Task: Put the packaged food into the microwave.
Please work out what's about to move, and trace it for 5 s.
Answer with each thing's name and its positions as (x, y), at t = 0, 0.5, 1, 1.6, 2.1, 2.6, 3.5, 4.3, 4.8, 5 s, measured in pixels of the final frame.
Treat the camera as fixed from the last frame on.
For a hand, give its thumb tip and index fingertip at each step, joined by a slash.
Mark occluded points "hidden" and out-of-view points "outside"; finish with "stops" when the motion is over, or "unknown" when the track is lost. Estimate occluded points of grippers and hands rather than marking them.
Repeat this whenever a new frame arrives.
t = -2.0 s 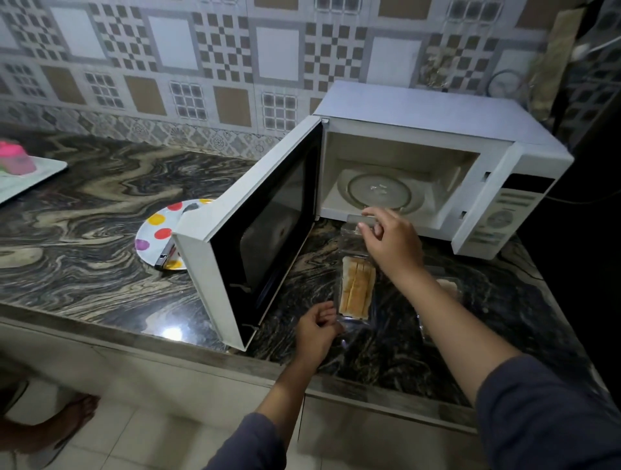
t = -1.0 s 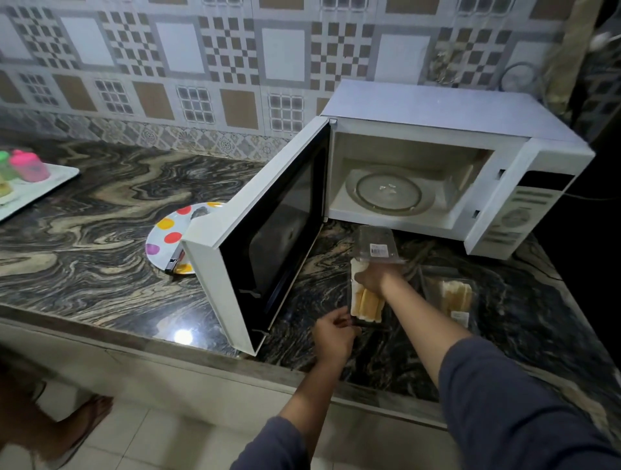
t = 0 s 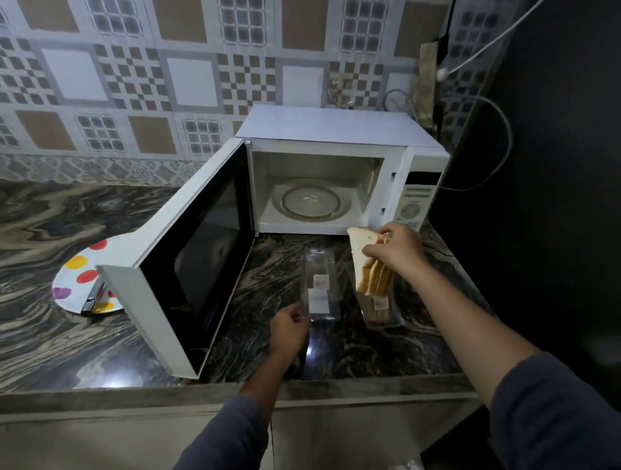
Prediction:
triangular sandwich: (371, 264) (339, 213) (326, 202) (330, 194) stops
clear plastic sandwich container: (378, 306) (378, 306) (378, 306) (378, 306) (378, 306) (372, 295) (368, 291) stops
left hand: (309, 318)/(304, 307) (287, 270)/(283, 258) (292, 258)/(284, 248) (294, 257)/(285, 248) (298, 309)/(284, 294) (343, 348)/(336, 340) (367, 328)/(362, 323) stops
right hand: (365, 249)/(375, 233) (332, 196)/(340, 187) (320, 188)/(325, 188) (324, 193)/(332, 185) (365, 255)/(371, 230) (396, 324)/(390, 319) (383, 322)/(385, 324) (391, 252)/(388, 252) (374, 266)/(378, 253) (355, 275)/(373, 265)

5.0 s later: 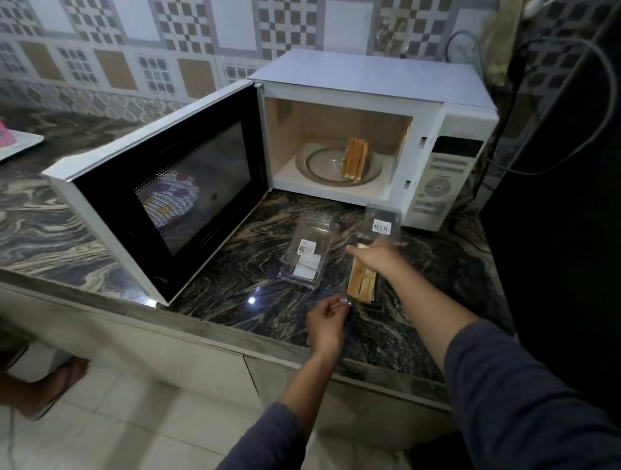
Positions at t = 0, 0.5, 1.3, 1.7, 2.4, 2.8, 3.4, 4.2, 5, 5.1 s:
triangular sandwich: (362, 276) (370, 272) (422, 356) (399, 274) (336, 169) (327, 167) (323, 168) (332, 156) stops
left hand: (345, 305)/(341, 299) (349, 304)/(345, 298) (314, 332)/(317, 313) (268, 289)/(271, 268) (293, 224)/(287, 210) (292, 225)/(288, 209) (292, 221)/(288, 205) (293, 225)/(289, 206) (271, 232)/(277, 243) (274, 239)/(280, 255)
right hand: (345, 245)/(375, 240) (354, 252)/(370, 251) (401, 324)/(433, 319) (384, 244)/(410, 238) (322, 147)/(336, 147) (318, 140)/(331, 145) (320, 143)/(329, 134) (329, 133)/(339, 134) (309, 234)/(324, 217) (306, 250)/(324, 229)

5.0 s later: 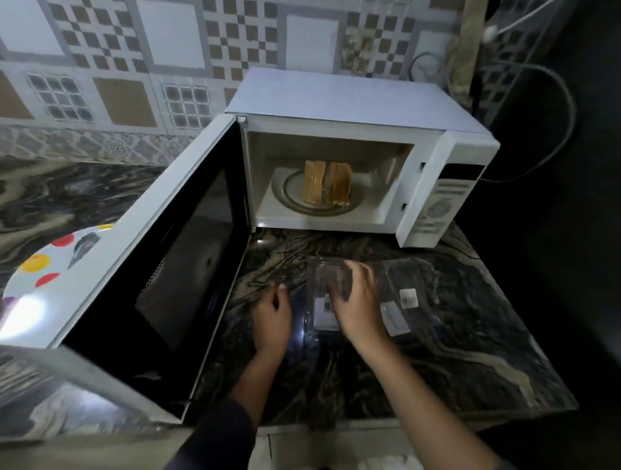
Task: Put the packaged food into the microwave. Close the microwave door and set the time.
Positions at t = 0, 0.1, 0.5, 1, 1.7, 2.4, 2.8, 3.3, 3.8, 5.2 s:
clear plastic sandwich container: (326, 296) (328, 295) (327, 304) (325, 306) (322, 308) (320, 304) (322, 305) (327, 308) (327, 308) (327, 298)
left hand: (281, 286)/(287, 295) (290, 296)/(298, 311) (307, 338)/(312, 338) (308, 347)/(312, 347) (301, 340)/(304, 339) (301, 340)/(301, 342) (297, 330)/(299, 334) (381, 340)/(387, 361) (398, 347)/(404, 351) (356, 307)/(283, 272)
right hand: (333, 285)/(344, 261) (335, 303)/(347, 275) (342, 336)/(349, 316) (341, 348)/(344, 347) (332, 348)/(336, 344) (330, 347)/(338, 349) (340, 342)/(343, 344) (460, 327)/(448, 336) (422, 338)/(427, 343) (375, 319)/(424, 271)

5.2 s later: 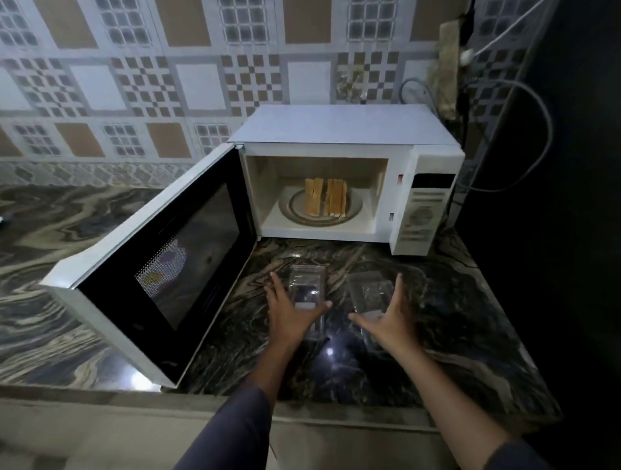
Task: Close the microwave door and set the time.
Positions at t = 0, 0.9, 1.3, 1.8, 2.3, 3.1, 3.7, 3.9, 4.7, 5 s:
clear plastic sandwich container: (308, 296) (315, 171) (328, 104) stops
clear plastic sandwich container: (372, 302) (411, 183) (404, 98) (385, 109) (379, 110) stops
white microwave door with dark window: (170, 257) (170, 257) (170, 257) (170, 257) (170, 257) (170, 257) (170, 257) (179, 267) (281, 245) (304, 224)
left hand: (331, 303)/(272, 272) (342, 197)/(302, 165) (354, 107)/(310, 87) (354, 104)/(307, 89) (354, 102)/(307, 88) (336, 101)/(306, 89) (125, 144)/(132, 140) (21, 227)/(46, 245) (312, 283)/(320, 282) (380, 238)/(385, 244)
right hand: (349, 316)/(401, 274) (384, 209)/(446, 178) (386, 104)/(437, 69) (363, 105)/(407, 82) (364, 103)/(405, 81) (384, 104)/(413, 86) (209, 179)/(220, 168) (81, 232)/(94, 213) (335, 254)/(330, 226) (388, 210)/(391, 189)

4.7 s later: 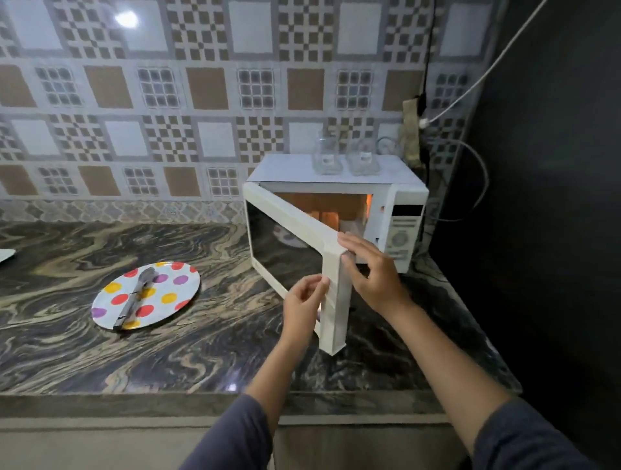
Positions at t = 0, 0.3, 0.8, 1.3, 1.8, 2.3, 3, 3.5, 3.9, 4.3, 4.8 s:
white microwave door with dark window: (293, 260) (302, 249) (304, 238) (304, 235) (306, 230) (310, 227) (317, 222) stops
left hand: (326, 280)/(331, 280) (371, 250)/(375, 255) (380, 232)/(383, 242) (378, 243)/(378, 258) (377, 240)/(379, 253) (377, 238)/(379, 249) (375, 243)/(376, 253) (374, 244)/(376, 253) (376, 242)/(376, 253) (375, 243)/(376, 252) (373, 250)/(374, 255)
right hand: (343, 255)/(338, 237) (376, 228)/(377, 214) (386, 201)/(393, 188) (390, 199)/(397, 178) (387, 192)/(394, 186) (386, 191)/(394, 189) (401, 213)/(423, 182) (394, 255)/(411, 230) (392, 254)/(406, 232) (398, 243)/(406, 234) (401, 241)/(406, 238)

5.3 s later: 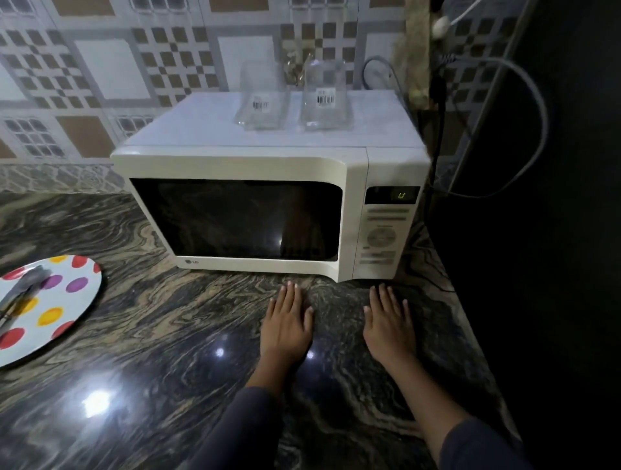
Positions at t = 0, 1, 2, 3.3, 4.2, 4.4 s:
left hand: (308, 304)/(295, 280) (308, 302)/(297, 276) (309, 301)/(297, 276) (308, 301)/(297, 276) (342, 232)/(338, 228) (342, 213)/(344, 220)
right hand: (367, 303)/(376, 281) (368, 301)/(374, 279) (367, 301)/(374, 278) (377, 263)/(400, 251) (386, 174)/(398, 146) (387, 174)/(399, 146)

